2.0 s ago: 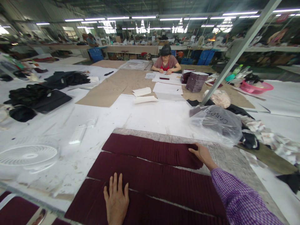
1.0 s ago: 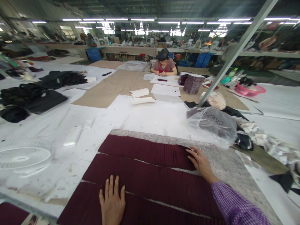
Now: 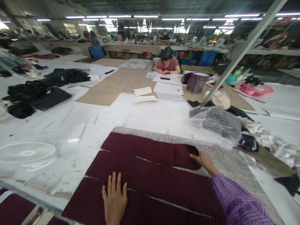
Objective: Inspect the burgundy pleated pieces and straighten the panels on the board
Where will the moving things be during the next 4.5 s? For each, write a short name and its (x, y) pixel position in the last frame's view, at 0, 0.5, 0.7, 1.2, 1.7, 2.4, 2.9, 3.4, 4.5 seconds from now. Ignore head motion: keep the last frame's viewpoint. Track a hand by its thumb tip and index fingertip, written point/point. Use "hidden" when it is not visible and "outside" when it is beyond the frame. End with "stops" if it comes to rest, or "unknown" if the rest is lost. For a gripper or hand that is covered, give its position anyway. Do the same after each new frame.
right hand: (192, 154)/(194, 156) (192, 155)/(194, 155) (192, 155)/(194, 156) (192, 155)/(193, 154) (193, 155)/(196, 145) (194, 154)/(198, 147) (194, 155)/(197, 146) (193, 154)/(190, 145) (206, 146)/(201, 144)

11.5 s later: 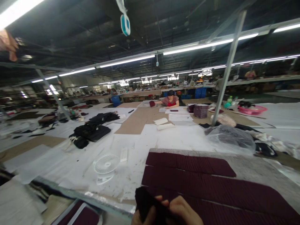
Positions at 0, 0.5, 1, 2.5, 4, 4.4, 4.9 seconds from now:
stack of burgundy fabric pieces: hidden outside outside (166, 224) (162, 218) stops

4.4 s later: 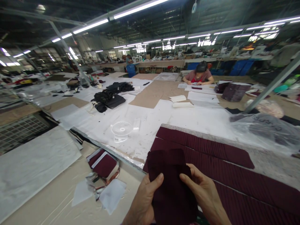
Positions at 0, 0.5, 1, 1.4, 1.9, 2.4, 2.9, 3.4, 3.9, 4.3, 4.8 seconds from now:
stack of burgundy fabric pieces: (172, 186) (170, 185) (169, 184) (170, 188) (168, 184) (167, 183) (165, 183) (165, 183) (165, 186) (162, 185) (162, 184)
left hand: (165, 172)/(165, 162) (157, 168)/(163, 165) (153, 164)/(159, 160) (154, 165)/(164, 165) (159, 177)/(162, 162) (161, 175)/(163, 163) (160, 177)/(163, 163) (161, 176)/(162, 163) (160, 179)/(162, 166) (157, 176)/(160, 164) (157, 177)/(160, 164)
right hand: (180, 174)/(183, 179) (181, 171)/(177, 164) unknown

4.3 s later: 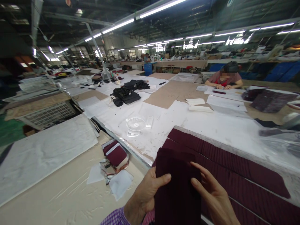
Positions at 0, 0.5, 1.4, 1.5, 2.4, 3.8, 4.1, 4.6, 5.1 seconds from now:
stack of burgundy fabric pieces: (178, 187) (178, 186) (174, 189) (174, 190) (176, 192) (172, 179) (172, 178) (174, 175) (171, 176)
left hand: (174, 177)/(177, 165) (174, 177)/(176, 165) (173, 182)/(176, 171) (173, 182)/(176, 172) (176, 186)/(179, 175) (155, 156)/(167, 154) (152, 153)/(166, 151) (149, 151)/(161, 147) (150, 153)/(163, 149)
right hand: (192, 176)/(191, 164) (188, 177)/(183, 170) (193, 176)/(191, 181) (192, 177)/(193, 186) (188, 177)/(188, 162) (181, 173)/(177, 165) (182, 173)/(176, 165) (186, 172)/(180, 164) (183, 170)/(178, 165)

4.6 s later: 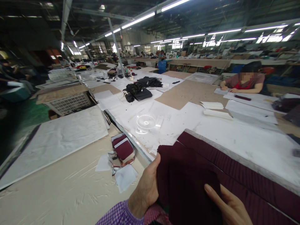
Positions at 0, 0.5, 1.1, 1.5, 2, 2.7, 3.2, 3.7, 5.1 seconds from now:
stack of burgundy fabric pieces: (188, 186) (187, 188) (186, 191) (185, 192) (182, 189) (178, 186) (175, 184) (173, 184) (183, 200)
left hand: (163, 154)/(176, 153) (164, 157)/(178, 155) (162, 159)/(175, 155) (163, 160)/(181, 160) (175, 173)/(177, 163) (175, 175)/(176, 164) (172, 174)/(172, 158) (169, 174)/(172, 165) (164, 161)/(176, 162)
right hand: (203, 186)/(195, 174) (201, 183)/(193, 176) (199, 190)/(190, 177) (196, 188)/(188, 183) (191, 192)/(183, 190) (183, 194)/(176, 184) (185, 192)/(175, 183) (186, 194)/(179, 182) unknown

